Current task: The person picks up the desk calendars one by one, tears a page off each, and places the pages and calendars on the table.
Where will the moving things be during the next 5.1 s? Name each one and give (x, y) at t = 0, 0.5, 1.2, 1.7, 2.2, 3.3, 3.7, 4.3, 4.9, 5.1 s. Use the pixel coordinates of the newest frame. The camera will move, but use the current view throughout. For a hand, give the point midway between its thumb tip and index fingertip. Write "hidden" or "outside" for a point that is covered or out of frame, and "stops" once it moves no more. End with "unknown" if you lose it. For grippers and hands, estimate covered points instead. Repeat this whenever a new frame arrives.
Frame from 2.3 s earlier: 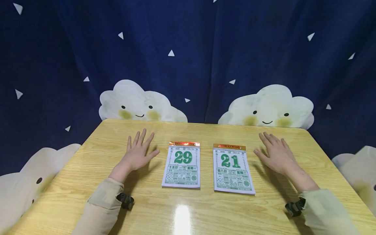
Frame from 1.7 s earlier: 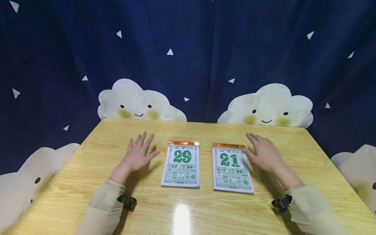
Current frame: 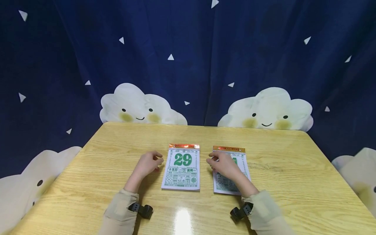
tear-off calendar with red and gold binding: (182, 167) (182, 167) (182, 167) (183, 163) (184, 158) (196, 142) stops
calendar page with green 29: (182, 169) (182, 169) (182, 169) (183, 164) (184, 160) (196, 144) stops
left hand: (165, 158) (169, 163) (169, 165) (170, 162) (171, 158) (178, 140) (181, 142) stops
right hand: (209, 157) (202, 164) (199, 168) (200, 160) (201, 155) (215, 141) (218, 142) (197, 168) (197, 166) (198, 164)

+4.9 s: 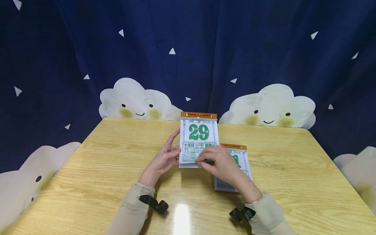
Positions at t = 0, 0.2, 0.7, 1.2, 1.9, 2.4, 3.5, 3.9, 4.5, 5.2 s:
calendar page with green 29: (199, 142) (199, 142) (197, 139) (207, 133) (214, 127) (218, 127) (225, 129) (219, 143) (200, 144) (200, 143)
right hand: (198, 163) (199, 161) (206, 151) (220, 133) (229, 124) (234, 122) (243, 118) (239, 117) (222, 132) (188, 165)

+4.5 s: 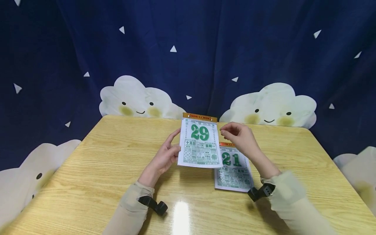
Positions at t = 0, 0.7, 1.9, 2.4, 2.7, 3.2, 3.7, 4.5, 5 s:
tear-off calendar with red and gold binding: (200, 141) (201, 140) (196, 139) (192, 139) (186, 140) (173, 141) (167, 145) (160, 153) (159, 155)
calendar page with green 29: (200, 143) (201, 141) (216, 129) (223, 121) (228, 119) (231, 120) (222, 123) (209, 137) (194, 146)
left hand: (182, 138) (184, 138) (178, 137) (175, 138) (169, 139) (157, 140) (151, 143) (146, 150) (146, 150)
right hand: (222, 131) (189, 163) (231, 119) (244, 114) (251, 113) (255, 113) (243, 116) (217, 129) (196, 151)

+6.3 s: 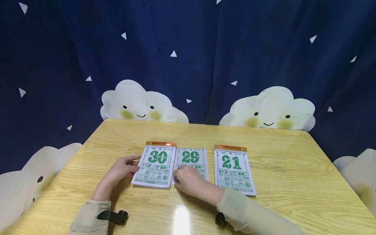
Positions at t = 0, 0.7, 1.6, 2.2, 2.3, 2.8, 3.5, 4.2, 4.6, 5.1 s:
tear-off calendar with red and gold binding: (233, 170) (233, 170) (233, 170) (233, 170) (233, 170) (233, 170) (233, 169) (233, 160) (228, 150) (219, 142)
calendar page with green 21: (233, 171) (233, 171) (233, 171) (233, 171) (233, 171) (233, 171) (233, 170) (233, 162) (228, 152) (219, 144)
left hand: (142, 162) (146, 158) (185, 155) (206, 160) (208, 161) (217, 165) (216, 162) (218, 151) (211, 144) (200, 137)
right hand: (176, 182) (181, 175) (212, 159) (232, 157) (235, 158) (250, 161) (250, 165) (251, 154) (247, 144) (238, 137)

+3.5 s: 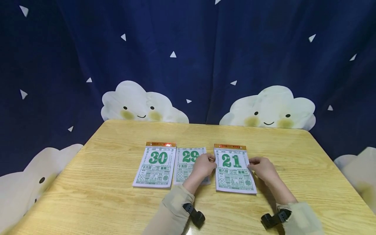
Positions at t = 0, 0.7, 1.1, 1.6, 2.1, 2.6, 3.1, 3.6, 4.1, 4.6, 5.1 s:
tear-off calendar with red and gold binding: (233, 168) (233, 160) (228, 150) (219, 142) (215, 141) (212, 139) (212, 139) (211, 140) (209, 139) (210, 142) (210, 142)
calendar page with green 21: (233, 170) (233, 161) (228, 152) (219, 144) (215, 143) (212, 141) (211, 141) (211, 141) (209, 140) (214, 132) (223, 131)
left hand: (216, 162) (219, 151) (211, 144) (201, 137) (197, 137) stops
right hand: (250, 164) (251, 153) (247, 143) (238, 136) (234, 134) (219, 150) (213, 164) (213, 161) (215, 158) (227, 138) (237, 131)

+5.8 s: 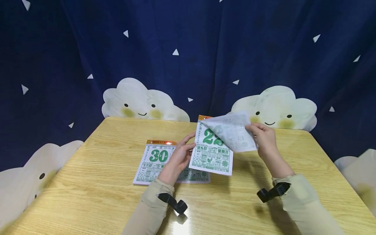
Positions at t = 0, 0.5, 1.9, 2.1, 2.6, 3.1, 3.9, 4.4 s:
tear-off calendar with red and gold binding: (213, 146) (208, 140) (203, 138) (204, 139) (208, 144) (211, 150) (215, 154) (218, 156)
calendar page with green 21: (233, 131) (234, 124) (254, 122) (256, 123) (259, 127) (261, 130) (248, 144) (247, 153)
left hand: (197, 138) (192, 136) (187, 134) (189, 135) (194, 138) (200, 141) (204, 146) (206, 151)
right hand: (247, 126) (253, 124) (276, 124) (278, 125) (280, 126) (279, 125) (261, 149) (258, 166)

